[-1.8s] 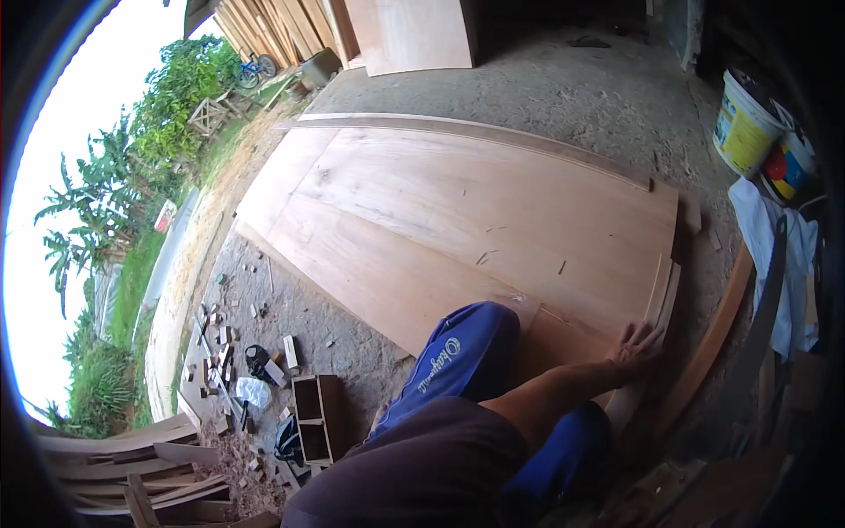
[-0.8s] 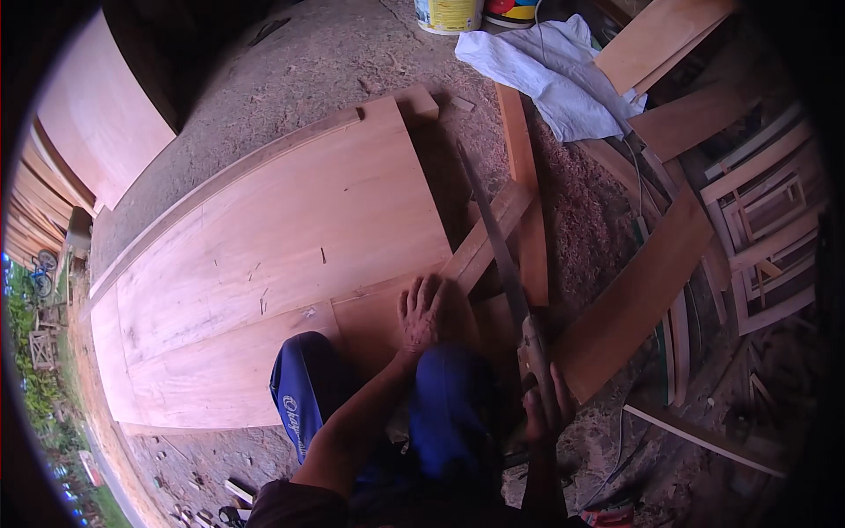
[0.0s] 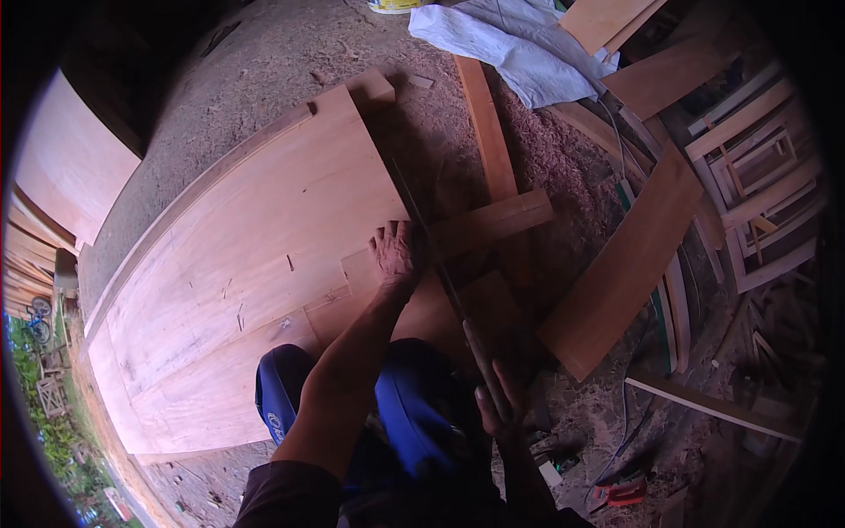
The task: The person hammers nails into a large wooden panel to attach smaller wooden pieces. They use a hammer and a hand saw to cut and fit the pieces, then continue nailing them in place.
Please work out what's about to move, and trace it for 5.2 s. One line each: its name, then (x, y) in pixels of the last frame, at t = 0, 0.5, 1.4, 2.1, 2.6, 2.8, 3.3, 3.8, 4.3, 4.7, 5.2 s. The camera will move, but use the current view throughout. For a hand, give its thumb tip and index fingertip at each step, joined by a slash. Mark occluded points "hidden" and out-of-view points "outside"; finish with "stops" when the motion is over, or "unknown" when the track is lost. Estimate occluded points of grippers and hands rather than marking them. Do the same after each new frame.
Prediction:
hand saw: (456, 301) (453, 305) (460, 299) (464, 327) (542, 325) (593, 257) (583, 245) (579, 292) stops
narrow plywood strip: (456, 242) (457, 242) (462, 260) (461, 257) (467, 253) (462, 258) (484, 275) (513, 252) (545, 311) (487, 335) (446, 358)
plywood offcut: (453, 228) (451, 231) (461, 247) (459, 243) (468, 233) (462, 232) (423, 210) (463, 185) (477, 132) (467, 170) (467, 170)
left hand: (421, 237)/(410, 226) (418, 233)/(406, 228) (421, 246)/(412, 232) (425, 251)/(416, 229) (438, 243)/(433, 225) (445, 241)/(436, 231) (469, 270)/(486, 247) (497, 241)/(500, 231) (513, 216)/(508, 179) (443, 360)/(471, 325) (441, 392)/(456, 371)
right hand: (480, 391)/(501, 364) (475, 397)/(493, 369) (480, 371)/(497, 342) (482, 422)/(496, 398) (530, 385)/(548, 369) (578, 340)/(583, 322) (561, 302)/(562, 274) (565, 290)/(570, 282) (544, 293)/(539, 299) (521, 322)/(529, 293) (497, 337)/(508, 320)

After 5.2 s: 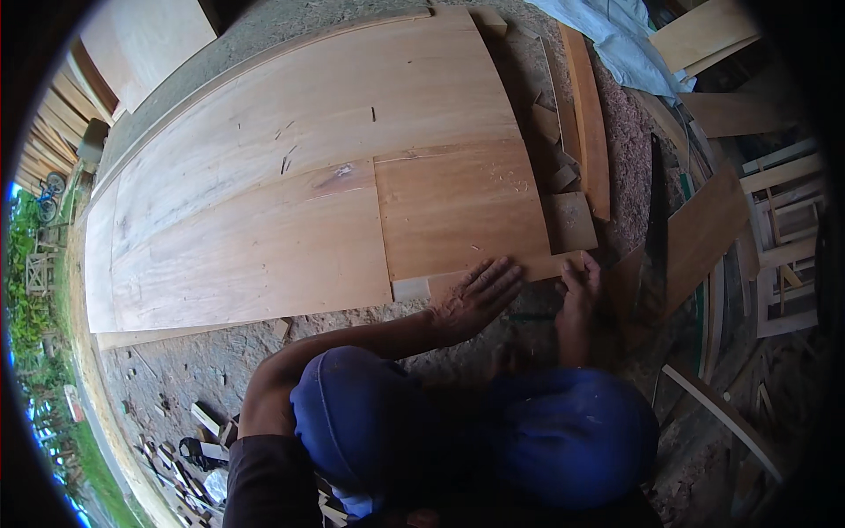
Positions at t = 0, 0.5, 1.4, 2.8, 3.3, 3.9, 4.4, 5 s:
hammer with green handle: hidden hidden hidden (537, 320) (539, 308) (479, 160) (489, 162) (489, 162)
narrow plywood strip: (508, 273) (469, 280) (503, 277) (484, 273) (476, 277) (473, 255) (467, 240) (467, 257)
left hand: (496, 309)/(524, 283) (454, 307)/(486, 278) (476, 286)/(497, 263) (474, 286)/(497, 262) (481, 289)/(500, 264) (491, 266)/(507, 240) (449, 230)/(449, 207) (280, 127)/(279, 128)
right hand: (566, 265)/(578, 254) (542, 270)/(553, 259) (570, 356)/(593, 341) (544, 336)/(550, 307) (546, 313)/(545, 289) (488, 166)/(480, 145) (494, 266)/(490, 256) (487, 269)/(484, 258)

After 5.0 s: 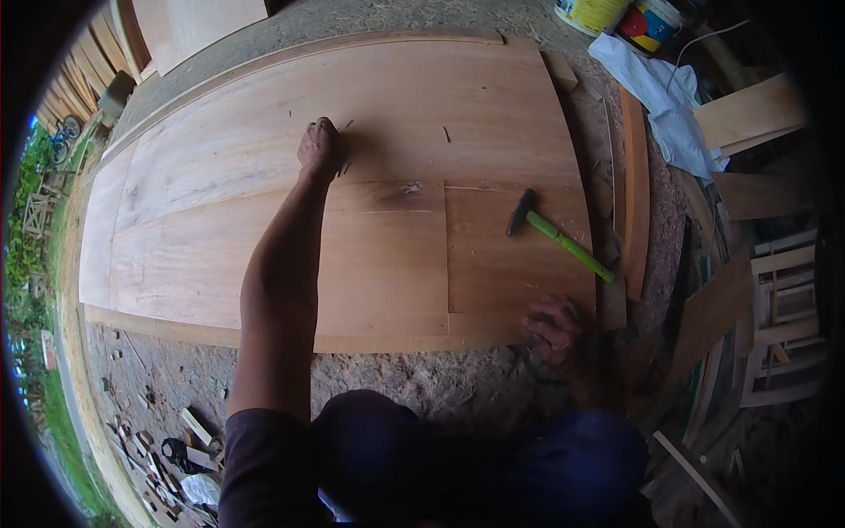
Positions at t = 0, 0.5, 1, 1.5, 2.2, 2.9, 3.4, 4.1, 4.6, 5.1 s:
hammer with green handle: (551, 231) (551, 231) (551, 231) (551, 229) (495, 323) (502, 320) (501, 340) (480, 334) (532, 249) (548, 234)
small metal nail: (325, 123) (427, 290) (443, 312) (444, 314) (452, 319) hidden hidden hidden hidden hidden
left hand: (335, 132)/(332, 132) (422, 285)/(425, 278) (445, 318)/(445, 311) (440, 321)/(447, 311) (444, 322)/(451, 308) (458, 331)/(453, 309) (456, 326)/(444, 298) (458, 325)/(444, 300) (440, 306)/(431, 278) (289, 126)/(284, 128)
right hand: (530, 334)/(531, 324) (525, 329)/(526, 318) (524, 328)/(527, 319) (546, 273)/(550, 252) (518, 357)/(504, 329) (524, 352)/(512, 325) (521, 360)/(506, 339) (513, 358)/(492, 337) (537, 286)/(540, 250) (544, 261)/(556, 228)

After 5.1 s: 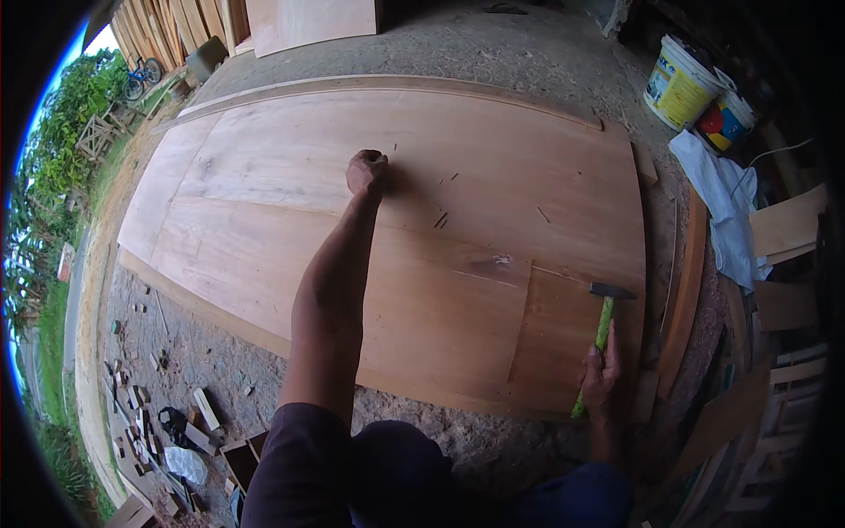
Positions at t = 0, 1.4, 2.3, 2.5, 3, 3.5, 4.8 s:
hammer with green handle: (603, 326) (596, 432) (577, 424) (581, 424) (595, 439) (592, 429) (627, 346)
small metal nail: (383, 158) (557, 376) (561, 387) (563, 387) hidden hidden hidden
left hand: (386, 159)/(379, 159) (552, 390)/(558, 383) (556, 394)/(563, 385) (556, 395)/(565, 385) (542, 398)/(553, 390) (545, 399)/(557, 392) (432, 188)/(427, 184)
right hand: (596, 351)/(612, 322) (581, 462)/(607, 436) (568, 463)/(585, 433) (571, 463)/(590, 434) (577, 464)/(599, 438) (578, 460)/(604, 436) (611, 369)/(631, 343)

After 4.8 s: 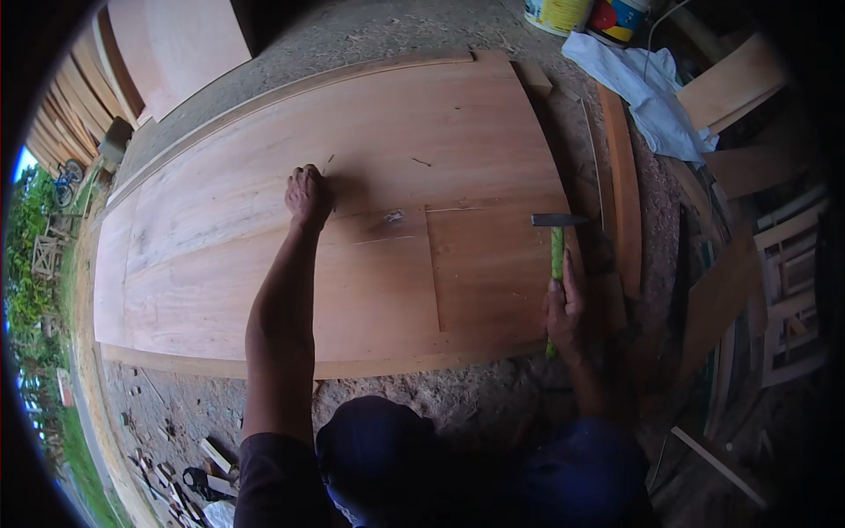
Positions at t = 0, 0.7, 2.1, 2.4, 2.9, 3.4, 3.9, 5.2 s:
hammer with green handle: (557, 255) (605, 349) (617, 343) (623, 352) (598, 342) (586, 348) (599, 353) (568, 331)
small metal nail: (321, 178) (553, 302) hidden hidden hidden hidden hidden hidden
small metal nail: (330, 158) (330, 158) (330, 158) (330, 158) (330, 158) (330, 158) (316, 156) (533, 300)
left hand: (313, 181)/(309, 179) (555, 315)/(559, 311) (541, 328)/(556, 316) (540, 328)/(558, 315) (541, 330)/(564, 310) (414, 221)/(413, 221) (322, 157)/(317, 159) (532, 315)/(535, 304)
right hand: (549, 284)/(561, 251) (590, 381)/(607, 355) (602, 384)/(623, 353) (600, 386)/(621, 357) (590, 385)/(601, 356) (580, 382)/(593, 351) (589, 385)/(608, 357) (566, 376)/(579, 340)

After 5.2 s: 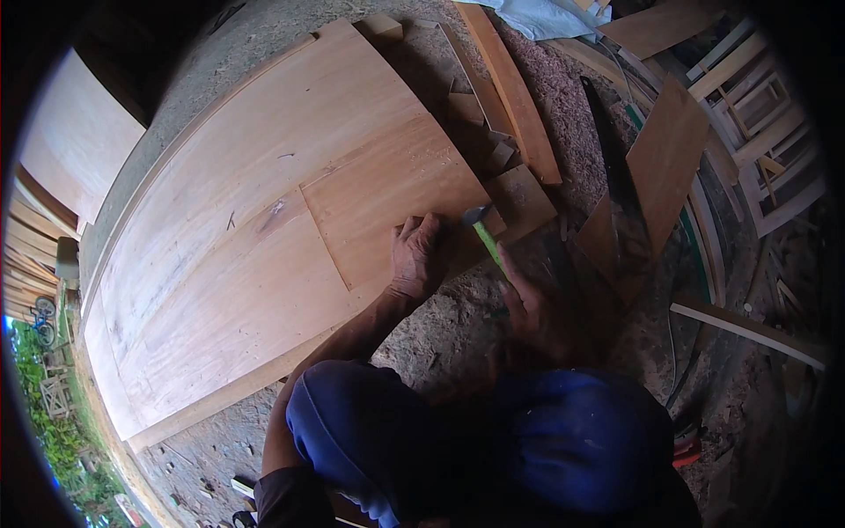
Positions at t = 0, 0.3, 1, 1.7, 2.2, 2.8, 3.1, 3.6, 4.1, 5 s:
hammer with green handle: (490, 244) (490, 249) (489, 247) (460, 175) (476, 172) (474, 182) (457, 277) (444, 272) (421, 272) (452, 283)
small metal nail: (231, 220) (231, 220) (231, 220) (234, 214) (243, 218) (310, 233) (376, 274) (381, 273) (380, 273) hidden
left hand: (454, 243)/(450, 231) (458, 242)/(450, 225) (431, 233)/(428, 216) (236, 217)/(236, 211) (242, 225)/(243, 229) (310, 246)/(311, 238) (385, 285)/(380, 274) (392, 281)/(381, 267) (393, 279)/(380, 267) (378, 281)/(367, 260)
right hand: (508, 292)/(505, 249) (510, 300)/(503, 253) (508, 298)/(505, 252) (471, 211)/(470, 174) (482, 205)/(482, 178) (478, 220)/(482, 180) (484, 313)/(473, 275) (471, 313)/(459, 271) (458, 311)/(437, 275) (462, 316)/(443, 280)

